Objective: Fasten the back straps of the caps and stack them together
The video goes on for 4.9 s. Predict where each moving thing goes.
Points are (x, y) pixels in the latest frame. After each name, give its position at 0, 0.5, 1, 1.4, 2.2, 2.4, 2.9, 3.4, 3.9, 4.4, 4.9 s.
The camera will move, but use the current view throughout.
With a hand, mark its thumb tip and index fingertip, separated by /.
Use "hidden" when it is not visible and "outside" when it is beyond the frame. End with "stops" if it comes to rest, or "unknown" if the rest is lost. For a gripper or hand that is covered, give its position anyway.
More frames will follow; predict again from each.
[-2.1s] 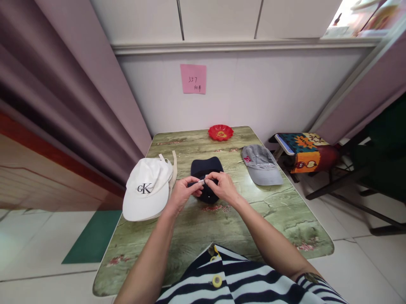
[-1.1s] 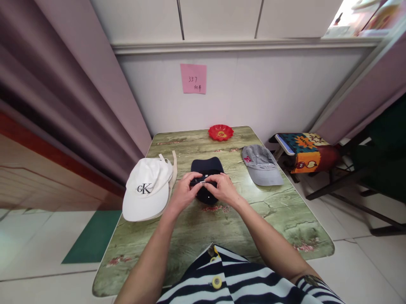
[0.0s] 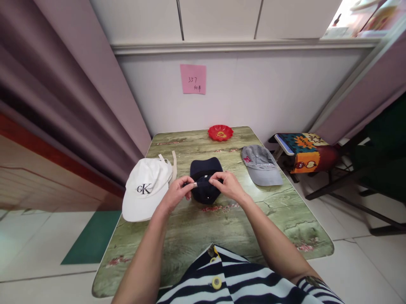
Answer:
right hand: (209, 180)/(210, 185) (214, 180)/(214, 185) (216, 180)/(217, 185) (207, 185)/(207, 183) (200, 187)/(201, 189) (205, 185)/(206, 181) (213, 183)/(214, 188) (215, 183)/(215, 186) (227, 176)/(222, 180) (204, 187)/(202, 183) (195, 190)/(192, 185)

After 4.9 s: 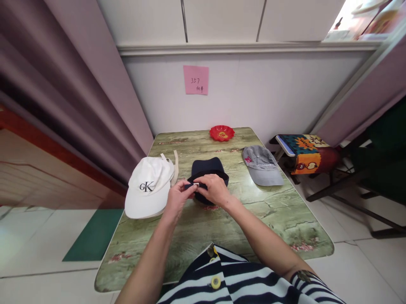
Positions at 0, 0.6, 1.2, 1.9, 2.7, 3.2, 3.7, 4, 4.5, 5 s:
left hand: (198, 186)/(192, 186) (196, 182)/(191, 184) (195, 184)/(190, 181) (197, 185)/(198, 178) (199, 186)/(200, 185) (197, 182)/(198, 183) (199, 185)/(198, 189) stops
right hand: (196, 188)/(194, 183) (196, 188)/(194, 181) (200, 188)/(196, 178) (199, 186)/(196, 178) (200, 184)/(199, 186) (221, 176)/(217, 180) (216, 183)/(217, 188) (217, 183)/(219, 188) (217, 186)/(217, 186) (220, 184)/(220, 187)

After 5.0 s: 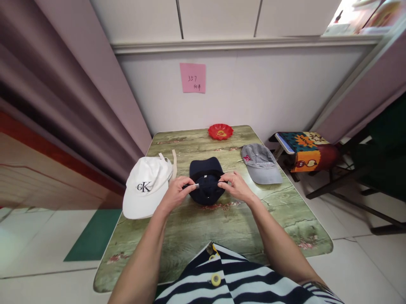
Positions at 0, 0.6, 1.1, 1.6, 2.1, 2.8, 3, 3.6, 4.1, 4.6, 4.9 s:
navy blue baseball cap: (206, 181) (206, 181) (207, 186) (208, 187) (198, 182) (266, 128) (262, 156) (263, 160) stops
left hand: (196, 185)/(195, 190) (181, 189)/(189, 175) (189, 186)/(191, 181) (192, 180)/(189, 166) (178, 175)/(176, 169) (201, 191)/(202, 192) (202, 193)/(202, 192) (203, 193)/(203, 192) stops
right hand: (218, 184)/(218, 187) (231, 183)/(221, 171) (224, 181)/(220, 178) (226, 167)/(224, 168) (225, 201)/(223, 194) (275, 151)/(277, 150) (273, 169)/(276, 169) (280, 175)/(282, 177) (275, 175)/(289, 173) (255, 169)/(278, 161) (253, 172)/(278, 164)

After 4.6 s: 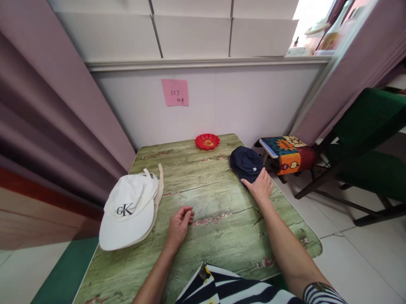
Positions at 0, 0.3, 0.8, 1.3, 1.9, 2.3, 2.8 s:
left hand: (191, 211)/(193, 210) (192, 213)/(193, 212) (193, 216)/(194, 213) (192, 215)/(192, 213) (135, 184)/(123, 189) (123, 189)/(119, 193) unknown
right hand: (244, 178)/(264, 168) (242, 181)/(264, 171) (212, 193)/(214, 181) (211, 192)/(209, 192) (210, 192)/(208, 193) (210, 193)/(209, 194) (211, 194)/(203, 192)

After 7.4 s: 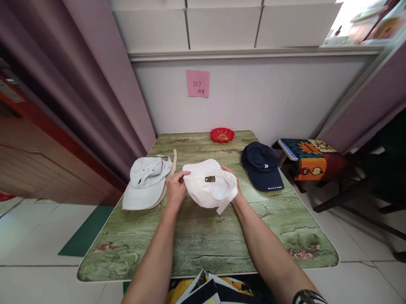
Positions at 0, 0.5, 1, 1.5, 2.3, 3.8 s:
white CK baseball cap: (209, 184) (205, 181) (205, 178) (204, 173) stops
left hand: (189, 178)/(190, 173) (185, 176)/(188, 171) (191, 173)/(190, 169) (189, 168)/(188, 167) (203, 178)/(205, 170) (202, 171)/(202, 169)
right hand: (222, 175)/(222, 167) (227, 171)/(221, 167) (221, 174)/(218, 169) (222, 171)/(220, 170) (201, 177)/(200, 172) (216, 167)/(214, 167)

